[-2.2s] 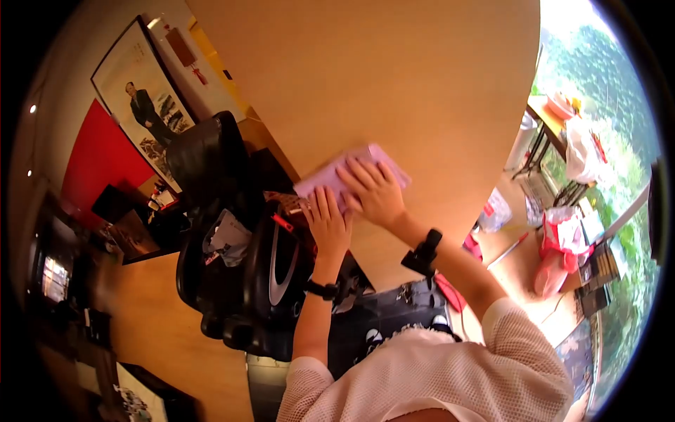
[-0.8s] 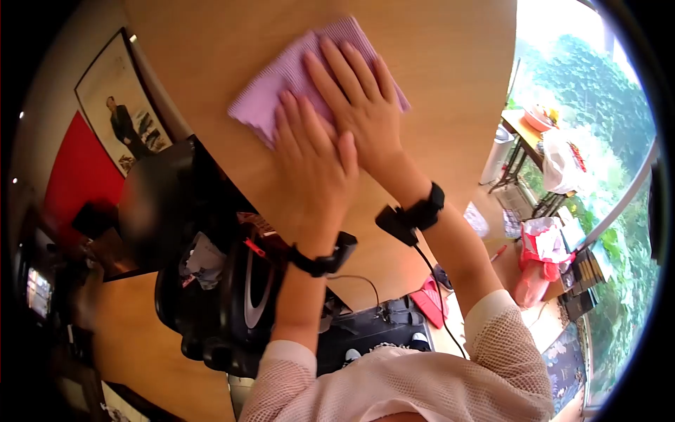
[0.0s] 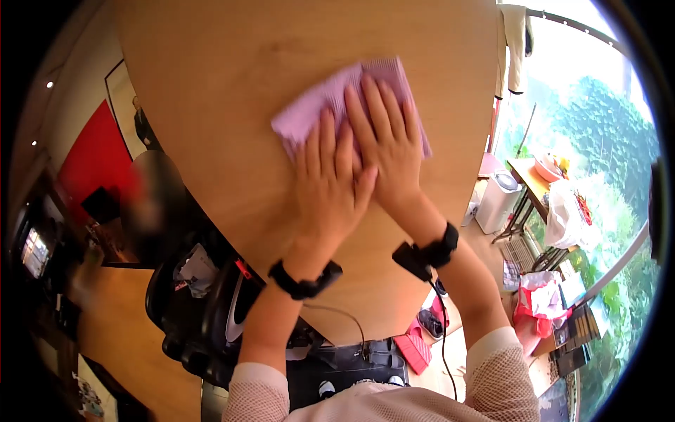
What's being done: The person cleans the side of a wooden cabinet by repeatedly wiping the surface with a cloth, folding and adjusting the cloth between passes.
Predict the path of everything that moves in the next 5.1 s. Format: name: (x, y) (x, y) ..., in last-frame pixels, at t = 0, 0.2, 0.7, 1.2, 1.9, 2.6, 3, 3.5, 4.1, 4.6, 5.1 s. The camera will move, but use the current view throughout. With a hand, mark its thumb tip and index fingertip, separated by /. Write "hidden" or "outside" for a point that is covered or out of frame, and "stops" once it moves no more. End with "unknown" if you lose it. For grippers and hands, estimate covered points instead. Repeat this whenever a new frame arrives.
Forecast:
pink cleaning cloth: (351, 113) (350, 144) (320, 59) (385, 116) (437, 176) (427, 250) (397, 271) (289, 292) (395, 287) (390, 285) (286, 226)
left hand: (372, 168)/(344, 125) (366, 196)/(337, 158) (377, 91)/(336, 42) (470, 123)/(451, 74) (451, 202)/(441, 165) (438, 282)/(423, 258) (405, 296)/(391, 275) (306, 315)/(280, 295) (418, 305)/(389, 294) (404, 313)/(382, 292) (314, 279)/(276, 242)
right hand: (348, 136)/(349, 91) (343, 166)/(336, 125) (338, 59)/(326, 5) (443, 86)/(460, 43) (434, 174)/(453, 138) (413, 262)/(436, 242) (379, 277)/(396, 260) (284, 303)/(278, 290) (396, 302)/(380, 290) (384, 299)/(371, 289) (272, 245)/(271, 223)

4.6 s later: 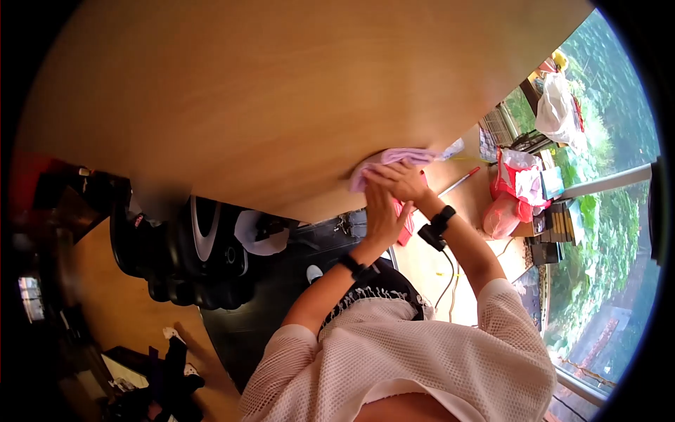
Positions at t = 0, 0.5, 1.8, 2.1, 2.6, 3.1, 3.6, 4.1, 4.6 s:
pink cleaning cloth: (390, 164) (217, 106) (270, 184) (313, 294) outside (393, 403) (415, 403) (424, 411) (430, 419)
left hand: (412, 202)/(380, 174) (293, 192)/(206, 144) (243, 194)/(229, 179) (269, 282)/(264, 284) (371, 387)/(362, 409) (378, 373)/(367, 395) (390, 373)/(378, 398) (398, 379)/(385, 406) (407, 395)/(390, 419)
right hand: (382, 183)/(365, 171) (198, 154)/(181, 113) (301, 167)/(302, 145) (371, 292)/(378, 276) unknown

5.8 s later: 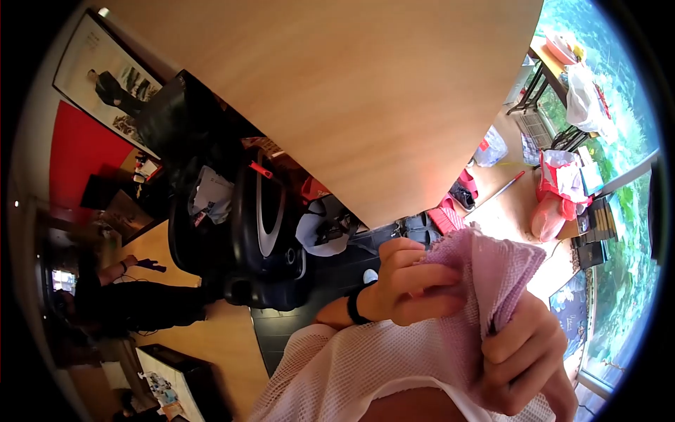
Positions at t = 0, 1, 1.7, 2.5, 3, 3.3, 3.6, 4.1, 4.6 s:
pink cleaning cloth: (483, 287) (488, 239) (402, 148) (408, 74) (429, 85) (465, 72) (515, 12) (489, 116) (473, 114)
left hand: (458, 288)/(443, 303) (452, 250)/(450, 251) (372, 140)/(373, 125) (406, 94)/(407, 74) (432, 113)/(417, 87) (472, 101)/(467, 73) (532, 45)/(532, 13) (492, 134)/(494, 112) (473, 135)/(472, 115)
right hand: (504, 394)/outside (510, 354)/(527, 332) (433, 135)/(424, 119) (402, 98)/(403, 64) (433, 107)/(428, 83) (464, 96)/(471, 68) (509, 33)/(524, 13) (478, 130)/(492, 111) (463, 126)/(476, 109)

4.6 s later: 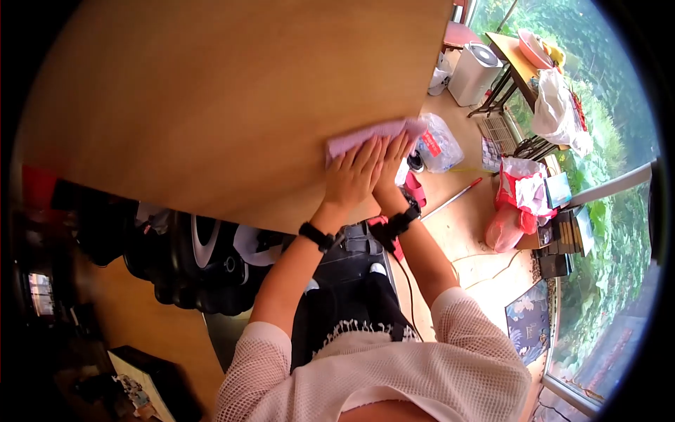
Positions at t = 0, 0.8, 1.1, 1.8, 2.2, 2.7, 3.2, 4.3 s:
pink cleaning cloth: (377, 139) (326, 182) (243, 215) (208, 167) (121, 162) (216, 183) (238, 124) (364, 97)
left hand: (375, 166)/(372, 142) (314, 202)/(313, 186) (242, 234)/(230, 219) (223, 199)/(192, 177) (138, 199)/(109, 168) (224, 209)/(199, 186) (259, 160)/(227, 130) (379, 140)/(365, 100)
right hand: (365, 155)/(380, 134) (308, 199)/(309, 185) (237, 226)/(231, 217) (197, 190)/(185, 170) (125, 190)/(107, 165) (209, 203)/(196, 183) (234, 152)/(221, 121) (369, 119)/(378, 79)

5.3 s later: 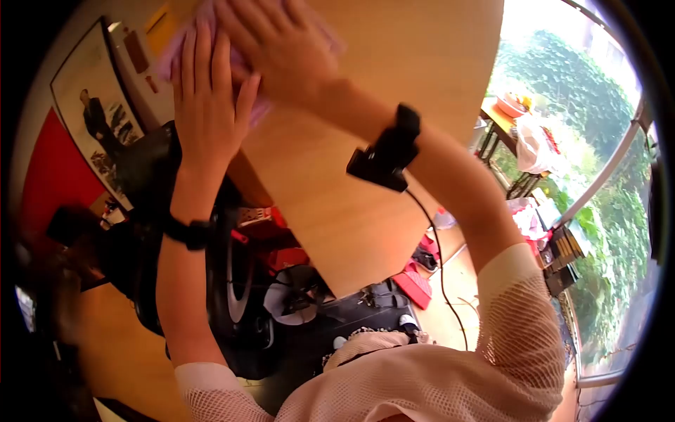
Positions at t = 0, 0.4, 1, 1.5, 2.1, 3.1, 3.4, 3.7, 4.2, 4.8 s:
pink cleaning cloth: (248, 53) (284, 144) outside (350, 88) (402, 96) (461, 114) (457, 141) (428, 150) (305, 206) (396, 192)
left hand: (261, 73)/(230, 27) (296, 185)/(276, 153) (305, 40)/outside (377, 136)/(354, 89) (425, 133)/(409, 98) (472, 144)/(473, 115) (460, 168)/(470, 142) (430, 178)/(436, 150) (319, 232)/(295, 211) (415, 199)/(380, 201)
right hand: (236, 64)/(226, 10) (285, 169)/(280, 135) (270, 25)/outside (352, 115)/(360, 71) (404, 119)/(412, 86) (458, 129)/(479, 109) (445, 157)/(468, 139) (412, 166)/(439, 146) (304, 225)/(300, 203) (404, 208)/(387, 198)

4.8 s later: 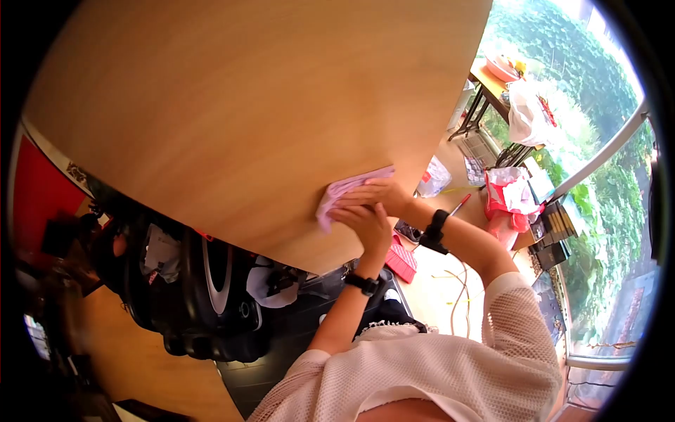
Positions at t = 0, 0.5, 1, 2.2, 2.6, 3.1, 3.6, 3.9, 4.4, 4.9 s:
pink cleaning cloth: (352, 191) (411, 178) (328, 221) (218, 141) (250, 184) (118, 129) (98, 130) (42, 122) hidden (199, 211)
left hand: (376, 199)/(333, 203) (425, 204)/(409, 180) (338, 242)/(331, 221) (262, 209)/(210, 171) (274, 225)/(236, 195) (166, 187)/(119, 133) (135, 178)/(94, 114) unknown
right hand: (362, 209)/(340, 200) (404, 190)/(410, 172) unknown

